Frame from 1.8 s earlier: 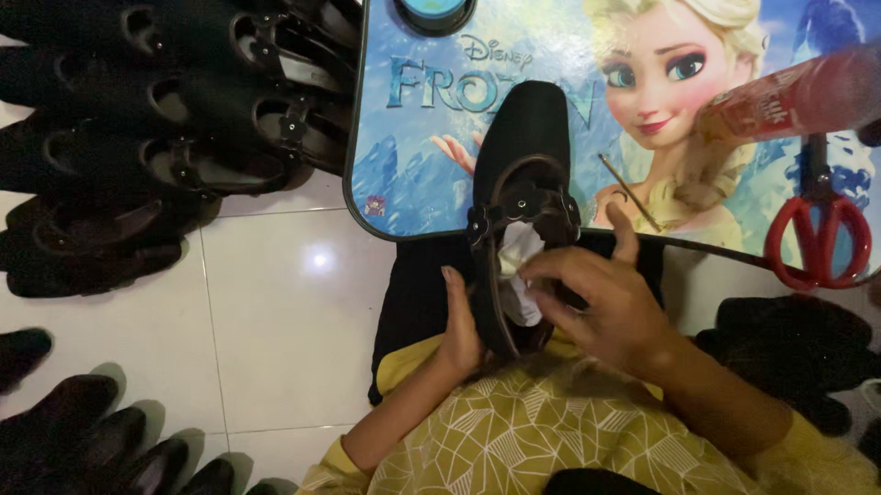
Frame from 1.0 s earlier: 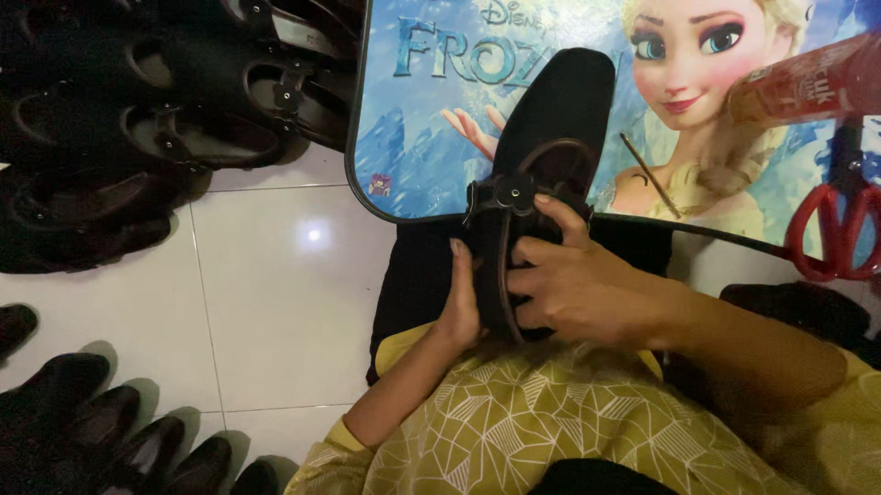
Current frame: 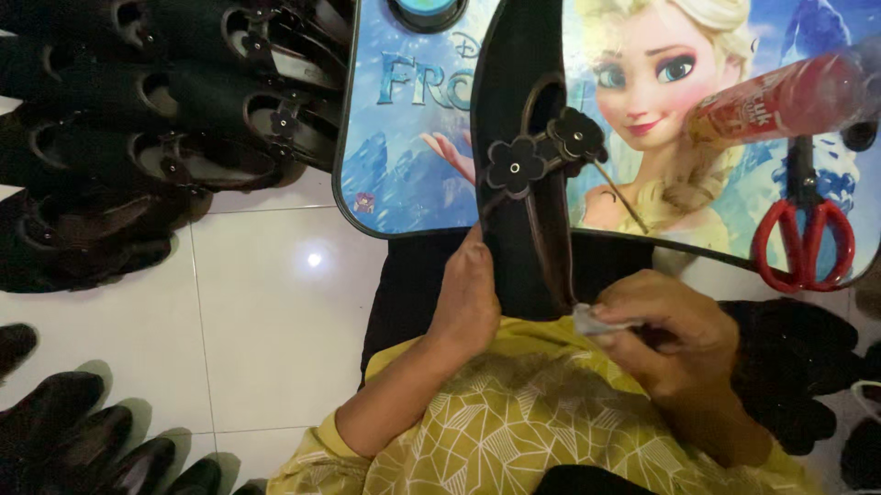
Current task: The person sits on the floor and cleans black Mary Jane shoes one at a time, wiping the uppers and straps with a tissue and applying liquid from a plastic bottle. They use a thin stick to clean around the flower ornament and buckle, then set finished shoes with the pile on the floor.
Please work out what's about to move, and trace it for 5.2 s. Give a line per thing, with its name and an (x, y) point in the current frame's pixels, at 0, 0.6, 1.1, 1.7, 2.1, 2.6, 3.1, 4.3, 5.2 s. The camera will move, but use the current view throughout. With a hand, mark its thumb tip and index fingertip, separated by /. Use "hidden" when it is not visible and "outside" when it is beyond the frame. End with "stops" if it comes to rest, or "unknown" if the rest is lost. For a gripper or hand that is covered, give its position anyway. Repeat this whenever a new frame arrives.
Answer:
black Mary Jane shoe with flower strap: (526, 158) (565, 161) (538, 157) (517, 174) (509, 182) (501, 191) (522, 186) (574, 168) (479, 168)
white tissue: (600, 322) (548, 297) (522, 289) (617, 247) (627, 204) (647, 157) (623, 228) (578, 308) (734, 215)
thin wooden stick: (621, 197) (621, 197) (621, 197) (621, 197) (621, 197) (621, 197) (621, 197) hidden (640, 182)
left hand: (475, 249)/(496, 203) (517, 256)/(501, 185) (498, 255)/(487, 188) (460, 236)/(550, 224) (457, 245)/(540, 239) (447, 237)/(537, 246) (477, 238)/(552, 234) (534, 220)/(535, 204) (362, 235)/(408, 222)
right hand: (603, 325)/(606, 305) (559, 306)/(552, 290) (541, 289)/(536, 274) (617, 238)/(625, 223) (626, 194)/(639, 169) (632, 153)/(648, 144) (624, 231)/(629, 217) (584, 319)/(579, 312) (639, 202)/(648, 190)

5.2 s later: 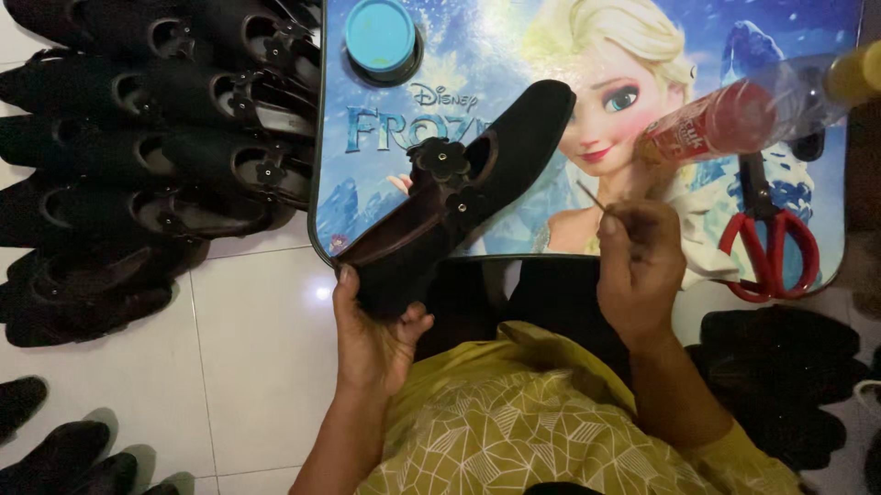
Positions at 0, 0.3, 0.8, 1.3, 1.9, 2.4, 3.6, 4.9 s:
black Mary Jane shoe with flower strap: (454, 199) (465, 201) (470, 205) (468, 207) (471, 208) (474, 210) stops
thin wooden stick: (600, 205) (546, 218) (544, 222) (540, 227) (546, 227) (543, 230) (548, 230) (548, 235)
right hand: (608, 222)/(615, 210) (570, 234)/(577, 227) (568, 238)/(558, 231) (563, 244)/(561, 236) (577, 245)/(563, 241) (564, 245)/(563, 234) (567, 247)/(572, 234) (579, 245)/(558, 254)

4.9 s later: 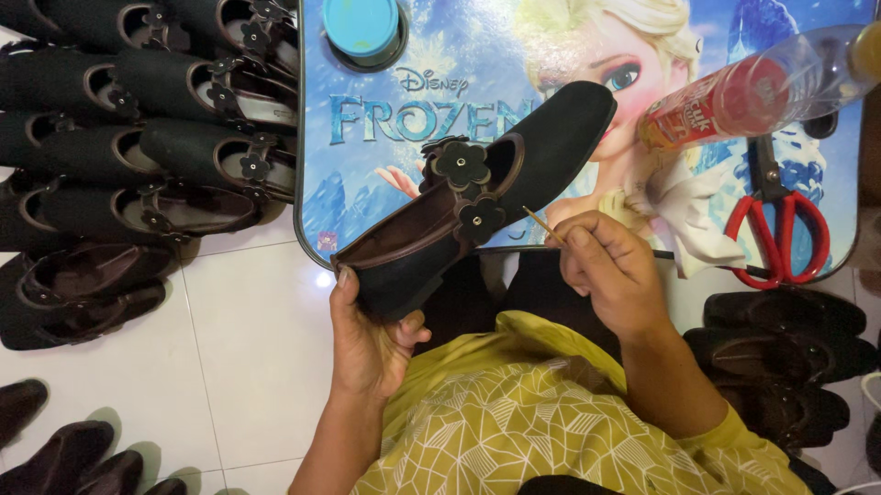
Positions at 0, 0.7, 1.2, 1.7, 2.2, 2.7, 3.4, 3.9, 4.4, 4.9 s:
black Mary Jane shoe with flower strap: (471, 205) (469, 201) (469, 203) (467, 207) (422, 224) (425, 222) (445, 234) (448, 233) (451, 226) (449, 222)
white tissue: (692, 217) (692, 217) (692, 217) (692, 217) (692, 217) (678, 198) (506, 224) hidden hidden hidden
thin wooden stick: (545, 227) (535, 212) (535, 213) (568, 195) (640, 190) (606, 213) stops
left hand: (342, 270)/(398, 252) (346, 267)/(402, 255) (344, 264)/(403, 256) (342, 268)/(393, 255) (328, 254)/(285, 222) (452, 267)/(424, 246) (454, 243)/(444, 244) (461, 241)/(464, 216) (463, 237)/(468, 214) (455, 225)/(467, 205)
right hand: (579, 234)/(556, 244) (553, 227)/(561, 218) (566, 231)/(554, 228) (586, 209)/(588, 203) (634, 211)/(642, 202) (631, 217)/(650, 189) (514, 238)/(527, 220) (490, 245)/(492, 230) (488, 241)/(498, 233) (584, 178)/(599, 181)

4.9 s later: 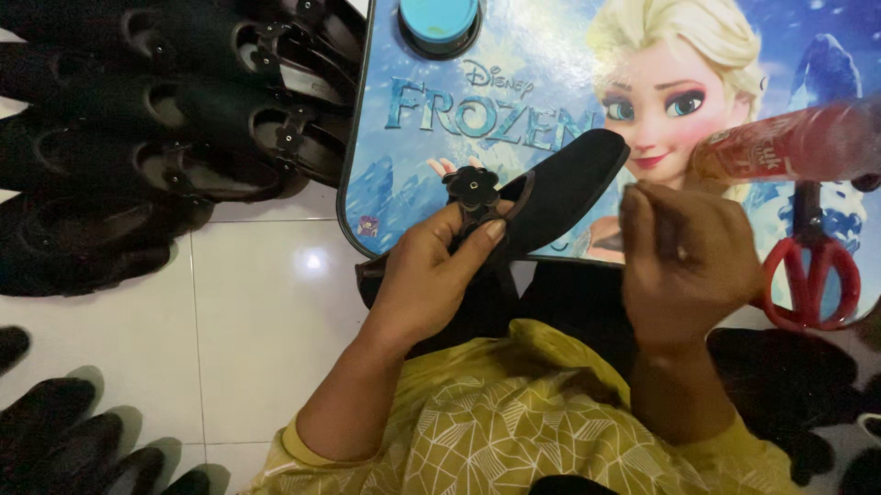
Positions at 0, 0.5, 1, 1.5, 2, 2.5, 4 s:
thin wooden stick: (646, 230) (642, 226) (636, 239) (555, 249) (552, 253) (551, 255) (550, 263)
left hand: (497, 226)/(508, 208) (515, 248)/(503, 212) (529, 253)/(496, 228) (520, 261)/(511, 220) (522, 262)/(513, 218) (520, 263)/(510, 229) (521, 263)/(513, 221)
right hand: (633, 198)/(648, 202) (633, 242)/(655, 232) (641, 252)/(650, 246) (578, 261)/(584, 248) (578, 264)/(576, 250) (578, 267)/(573, 251) (575, 274)/(573, 259)

